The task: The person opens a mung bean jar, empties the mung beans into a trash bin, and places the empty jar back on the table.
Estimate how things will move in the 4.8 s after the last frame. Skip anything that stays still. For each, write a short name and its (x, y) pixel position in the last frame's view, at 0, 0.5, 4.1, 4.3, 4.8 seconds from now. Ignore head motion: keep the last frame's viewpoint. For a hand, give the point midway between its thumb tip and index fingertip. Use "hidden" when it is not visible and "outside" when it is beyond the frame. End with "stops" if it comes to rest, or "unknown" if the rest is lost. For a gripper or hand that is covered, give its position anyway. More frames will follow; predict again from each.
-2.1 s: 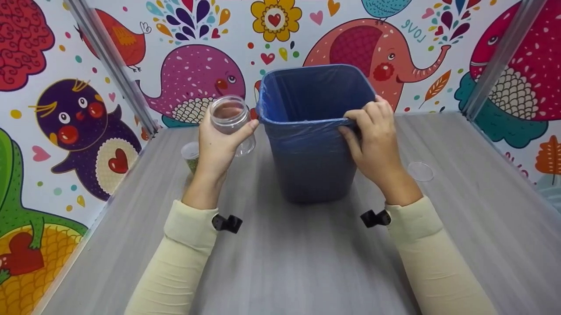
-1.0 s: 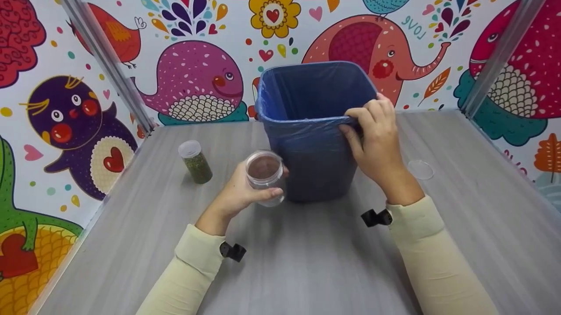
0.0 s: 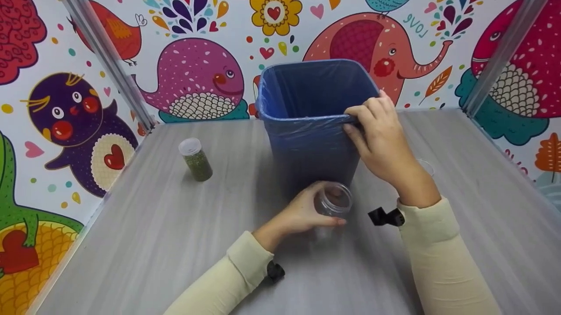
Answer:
empty clear plastic jar: (330, 210) (357, 206) hidden (373, 177) (373, 177)
left hand: (342, 209) (366, 206) unknown

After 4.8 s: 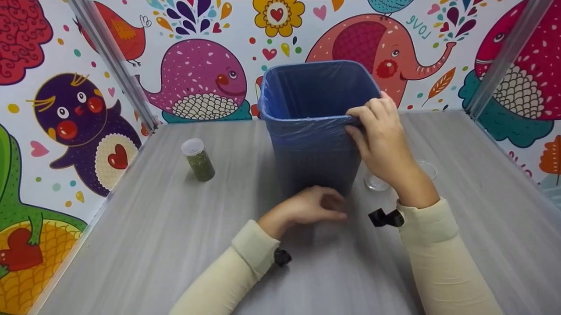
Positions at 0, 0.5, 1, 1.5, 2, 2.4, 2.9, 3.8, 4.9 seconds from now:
small jar of mung beans: (200, 163) (200, 163) (200, 163) (200, 163) (200, 163) (197, 166) (198, 167) (214, 159) (261, 185)
translucent mung bean jar lid: (193, 146) (193, 146) (193, 146) (193, 146) (192, 147) (190, 149) (192, 152) (209, 143) (258, 167)
left hand: (343, 214) (270, 184) (199, 136) (185, 153) (197, 153) (200, 158) (203, 159) (222, 155) (273, 182)
right hand: (347, 123) (347, 123) (347, 121) (347, 120) (346, 120) (346, 121) (346, 120) (347, 119) (334, 133)

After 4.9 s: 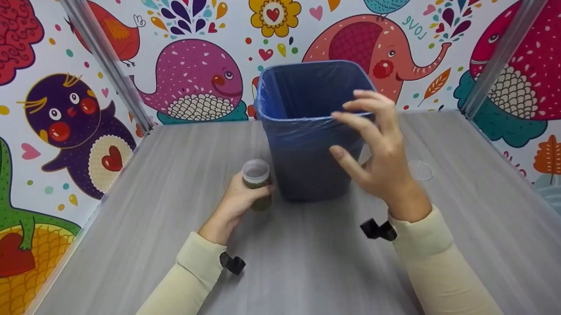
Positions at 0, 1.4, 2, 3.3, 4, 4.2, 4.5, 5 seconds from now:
small jar of mung beans: (259, 188) (309, 213) stops
translucent mung bean jar lid: (255, 170) (310, 199) stops
left hand: (270, 184) (322, 213) stops
right hand: (331, 135) (298, 200) (296, 205) (295, 206) (294, 208) (294, 206) (299, 206) (299, 206)

